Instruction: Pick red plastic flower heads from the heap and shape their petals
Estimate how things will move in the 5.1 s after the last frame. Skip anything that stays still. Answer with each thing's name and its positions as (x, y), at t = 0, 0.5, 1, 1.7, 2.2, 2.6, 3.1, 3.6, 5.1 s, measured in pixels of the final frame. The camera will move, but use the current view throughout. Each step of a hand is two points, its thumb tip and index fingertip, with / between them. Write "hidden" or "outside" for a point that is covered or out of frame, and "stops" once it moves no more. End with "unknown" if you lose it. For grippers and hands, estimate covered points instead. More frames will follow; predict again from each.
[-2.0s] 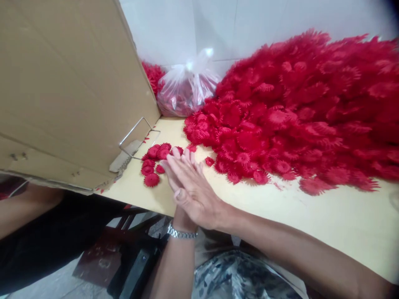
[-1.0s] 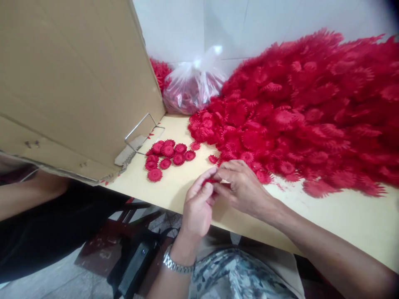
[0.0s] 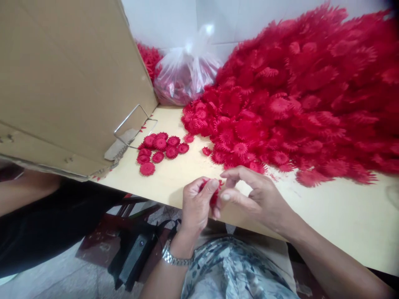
stack of red plastic flower heads: (215, 195) (218, 176) (225, 181) (217, 174) (220, 177) (215, 168) (217, 165) (215, 164) (213, 164)
left hand: (218, 177)/(217, 190) (226, 170)/(226, 171) (223, 163)/(230, 181) (223, 168)/(221, 170) (220, 160)/(223, 176) (209, 155)/(219, 158) (215, 155)/(223, 159) (211, 155)/(217, 156) (210, 160)/(215, 155)
right hand: (222, 189)/(221, 183) (256, 120)/(251, 110) (222, 178)/(225, 177) (232, 147)/(225, 144) (217, 175)/(221, 175) (239, 117)/(235, 111) (216, 161)/(213, 165) (214, 164)/(211, 161) (218, 153)/(216, 162)

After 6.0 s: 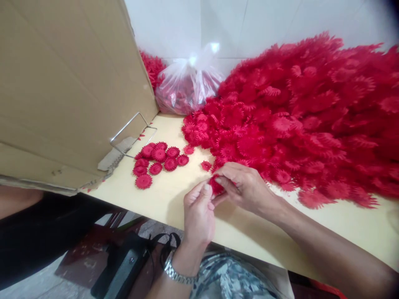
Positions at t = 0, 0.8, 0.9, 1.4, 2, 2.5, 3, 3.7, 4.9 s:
stack of red plastic flower heads: (216, 185) (217, 182) (217, 182) (212, 181) (214, 182) (207, 184) (211, 181) (214, 187) (213, 185)
left hand: (213, 180)/(219, 180) (217, 179)/(222, 183) (216, 180)/(222, 184) (207, 179)/(212, 184) (214, 182)/(220, 184) (205, 181)/(207, 183) (207, 178)/(211, 187) (208, 183)/(214, 189) (219, 189)/(222, 185)
right hand: (219, 178)/(216, 185) (219, 179)/(217, 184) (222, 176)/(217, 182) (249, 137)/(233, 130) (219, 180)/(214, 185) (231, 170)/(215, 169) (215, 175)/(213, 173) (222, 181)/(206, 178) (217, 183)/(216, 186)

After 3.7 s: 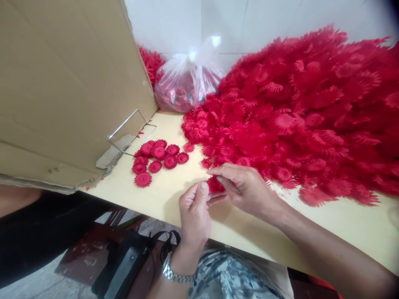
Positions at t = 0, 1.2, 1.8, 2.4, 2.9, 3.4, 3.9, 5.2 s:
stack of red plastic flower heads: (214, 184) (214, 183) (217, 187) (216, 192) (217, 190) (198, 186) (211, 188) (216, 190)
left hand: (208, 181)/(214, 186) (220, 187)/(223, 182) (219, 191)/(222, 183) (211, 186)/(215, 197) (211, 186)/(217, 195) (201, 185)/(200, 187) (211, 184)/(210, 189) (217, 183)/(215, 192)
right hand: (223, 178)/(206, 176) (218, 181)/(217, 184) (215, 184)/(217, 188) (211, 186)/(224, 203) (214, 185)/(222, 201) (241, 155)/(231, 160) (216, 179)/(220, 176) (229, 172)/(222, 174)

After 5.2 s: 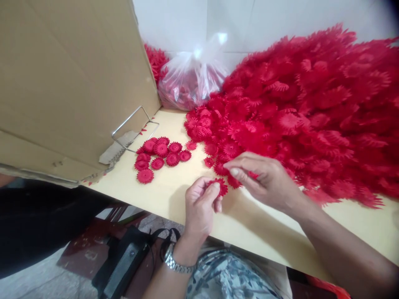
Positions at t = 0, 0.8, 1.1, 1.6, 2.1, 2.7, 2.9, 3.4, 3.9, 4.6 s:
stack of red plastic flower heads: (219, 188) (227, 189) (227, 192) (229, 190) (230, 187) (220, 183) (218, 185) (225, 179) (223, 189) (219, 184)
left hand: (220, 181)/(218, 189) (229, 185)/(226, 194) (221, 178)/(223, 198) (230, 187)/(230, 196) (224, 180)/(224, 197) (221, 174)/(219, 178) (221, 175)/(219, 180) (223, 178)/(220, 176) (216, 173)/(213, 182) (214, 173)/(214, 180)
right hand: (233, 170)/(226, 172) (230, 181)/(227, 189) (223, 195)/(231, 193) (229, 185)/(231, 192) (235, 179)/(235, 187) (231, 191)/(224, 187) (233, 197)/(225, 194) (232, 185)/(227, 184) (239, 201)/(229, 204) (222, 185)/(228, 180)

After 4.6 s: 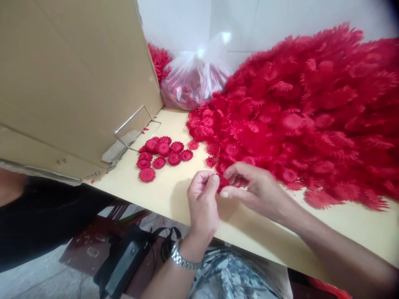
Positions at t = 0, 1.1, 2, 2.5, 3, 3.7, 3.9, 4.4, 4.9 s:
stack of red plastic flower heads: (221, 184) (226, 188) (226, 188) (229, 187) (212, 186) (230, 201) (233, 198) stops
left hand: (215, 173)/(215, 180) (225, 185)/(224, 183) (228, 190)/(220, 179) (234, 195)/(227, 177) (212, 189)/(215, 180) (227, 193)/(222, 185) (233, 196)/(228, 188) (232, 195)/(232, 201) (227, 189)/(228, 198)
right hand: (224, 185)/(229, 180) (229, 185)/(227, 181) (235, 188)/(234, 195) (235, 183)/(237, 191) (265, 159)/(264, 167) (227, 197)/(234, 201) (232, 193)/(234, 200) (234, 187)/(238, 201) (232, 189)/(231, 189)

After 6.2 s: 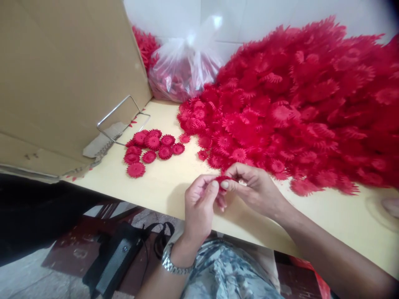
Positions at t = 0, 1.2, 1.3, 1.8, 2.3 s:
stack of red plastic flower heads: (222, 184) (231, 193) (229, 194) (217, 190) (219, 189)
left hand: (219, 181)/(221, 185) (230, 189)/(225, 197) (230, 191)/(225, 198) (219, 183)/(215, 193) (217, 182)/(217, 198)
right hand: (220, 185)/(224, 191) (230, 180)/(231, 186) (240, 164)/(241, 170) (258, 137)/(246, 131) (219, 192)/(223, 193)

